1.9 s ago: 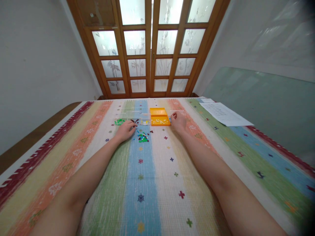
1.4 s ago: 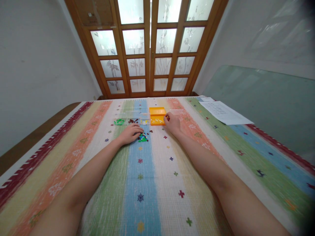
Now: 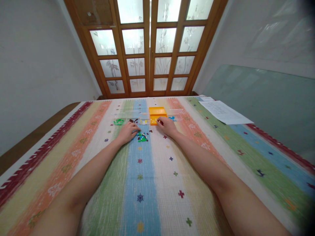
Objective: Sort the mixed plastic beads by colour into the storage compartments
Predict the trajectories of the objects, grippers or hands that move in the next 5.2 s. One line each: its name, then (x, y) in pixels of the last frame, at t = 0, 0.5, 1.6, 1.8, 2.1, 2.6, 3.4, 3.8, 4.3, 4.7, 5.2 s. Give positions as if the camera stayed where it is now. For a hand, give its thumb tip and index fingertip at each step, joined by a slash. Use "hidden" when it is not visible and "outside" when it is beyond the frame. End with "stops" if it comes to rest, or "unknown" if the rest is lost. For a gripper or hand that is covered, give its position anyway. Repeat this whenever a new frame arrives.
white plastic bead: hidden hidden hidden hidden (148, 131) (152, 124) (159, 121) (159, 121) hidden hidden hidden
left hand: (138, 131)/(141, 131) (138, 133)/(141, 133) (126, 122)/(128, 122) (122, 121)/(123, 121) (121, 121)/(122, 121) (123, 122)/(124, 123) (133, 131)/(133, 132) (134, 140)/(133, 138) (136, 136)/(134, 137) (136, 132)/(136, 133) (137, 132)/(139, 132)
right hand: (158, 122)/(158, 124) (149, 136)/(147, 137) (147, 136)/(147, 136) (148, 135)/(148, 135) (148, 133)/(148, 133) (153, 124)/(153, 124) (159, 121)/(157, 119) (158, 121)/(157, 119) (153, 129)/(151, 128) (153, 131)/(152, 131) (151, 132)/(148, 132)

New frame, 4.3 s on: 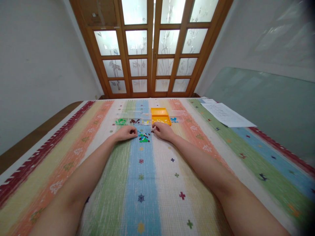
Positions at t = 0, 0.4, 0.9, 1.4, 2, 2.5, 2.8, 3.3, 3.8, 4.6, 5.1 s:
left hand: (138, 136)/(136, 137) (138, 133)/(138, 134) (139, 132)/(140, 132) (145, 135)/(150, 133) (147, 137)/(151, 135) (147, 135)/(150, 133) (144, 133)/(147, 133) (144, 134)/(146, 134) (142, 133)/(145, 134) (141, 133)/(143, 134) (141, 131)/(142, 132)

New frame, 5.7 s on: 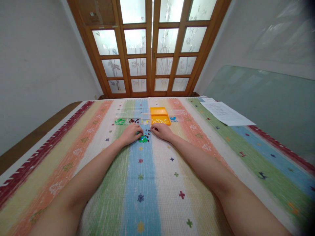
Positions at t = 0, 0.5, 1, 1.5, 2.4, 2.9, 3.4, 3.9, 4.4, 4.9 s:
dark brown plastic bead: hidden (142, 134) (131, 121) hidden hidden hidden hidden hidden hidden hidden
blue plastic bead: hidden hidden hidden (150, 130) (155, 123) (176, 115) hidden hidden hidden hidden
green plastic bead: hidden hidden hidden hidden hidden (139, 132) (137, 129) (121, 120) hidden hidden
left hand: (142, 134)/(143, 135) (142, 134)/(143, 135) (131, 123)/(132, 123) (131, 123)/(132, 119) (136, 128)/(138, 128) (137, 134)/(141, 134) (138, 131)/(139, 130) (126, 120)/(125, 120) (129, 123)/(131, 122) (143, 134)/(148, 133)
right hand: (151, 130)/(151, 130) (151, 130)/(151, 131) (151, 130)/(151, 131) (150, 132)/(149, 132) (156, 124)/(155, 124) (178, 114)/(176, 114) (171, 116)/(169, 116) (154, 128)/(152, 128) (152, 132)/(149, 131) (153, 129)/(151, 129)

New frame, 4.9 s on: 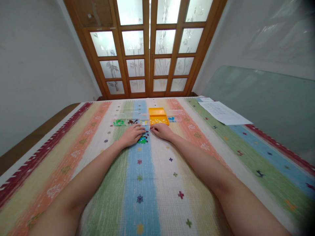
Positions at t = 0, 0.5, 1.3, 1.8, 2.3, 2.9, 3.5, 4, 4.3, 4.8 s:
green plastic bead: hidden hidden hidden hidden hidden (136, 133) (124, 123) (118, 121) hidden hidden
left hand: (142, 135)/(147, 133) (141, 134)/(146, 131) (132, 127)/(134, 122) (133, 127)/(136, 123) (135, 132)/(137, 133) (136, 134)/(136, 134) (126, 124)/(127, 124) (120, 122)/(120, 122) (122, 122)/(122, 123) (128, 124)/(129, 124)
right hand: (152, 130)/(150, 130) (152, 130)/(150, 130) (143, 139)/(137, 135) (145, 133)/(140, 129) (155, 122)/(152, 120) (152, 124)/(150, 124) (147, 135)/(144, 137) (147, 137)/(144, 139) (146, 137)/(143, 139) (146, 134)/(142, 135)

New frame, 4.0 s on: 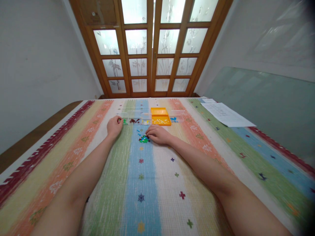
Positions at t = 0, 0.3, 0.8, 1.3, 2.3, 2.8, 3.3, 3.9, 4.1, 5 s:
blue plastic bead: hidden hidden hidden hidden (144, 132) (161, 114) (175, 113) hidden hidden hidden
left hand: (122, 121)/(122, 121) (124, 121)/(124, 122) (130, 123)/(131, 123) (136, 131)/(138, 130) (138, 130)/(137, 131) (140, 131)/(141, 132) (142, 132)/(143, 133) (142, 133)/(143, 133) (142, 133)/(144, 133) (146, 135)/(151, 134)
right hand: (149, 136)/(145, 138) (147, 136)/(145, 139) (148, 133)/(144, 134) (159, 120)/(156, 121) (146, 136)/(142, 136) (163, 118)/(159, 115) (177, 114)/(174, 113) (172, 116)/(171, 120) (160, 122)/(159, 124) (152, 131)/(151, 132)

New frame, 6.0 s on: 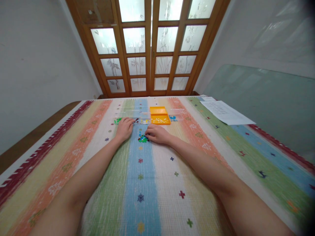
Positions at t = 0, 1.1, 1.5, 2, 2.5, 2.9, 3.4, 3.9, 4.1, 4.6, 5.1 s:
white plastic bead: hidden (152, 123) (159, 119) hidden hidden hidden hidden hidden hidden hidden hidden
white plastic bead: hidden hidden hidden hidden hidden (145, 137) (149, 128) (162, 118) (162, 118) hidden hidden
left hand: (133, 124)/(137, 122) (136, 126)/(139, 123) (136, 127)/(139, 124) (136, 127)/(140, 124) (136, 127)/(140, 124) (136, 127)/(140, 124) (139, 130)/(142, 131) (142, 136)/(140, 136) (143, 142)/(139, 137) (144, 138)/(143, 133) (139, 136)/(140, 130)
right hand: (147, 136)/(145, 137) (153, 124)/(152, 125) (161, 119)/(160, 120) (150, 129)/(148, 130) (144, 141)/(142, 142) (146, 139)/(144, 139) (150, 129)/(149, 129) (163, 118)/(162, 119) (163, 119)/(162, 118) (153, 127)/(151, 127) (147, 137)/(148, 133)

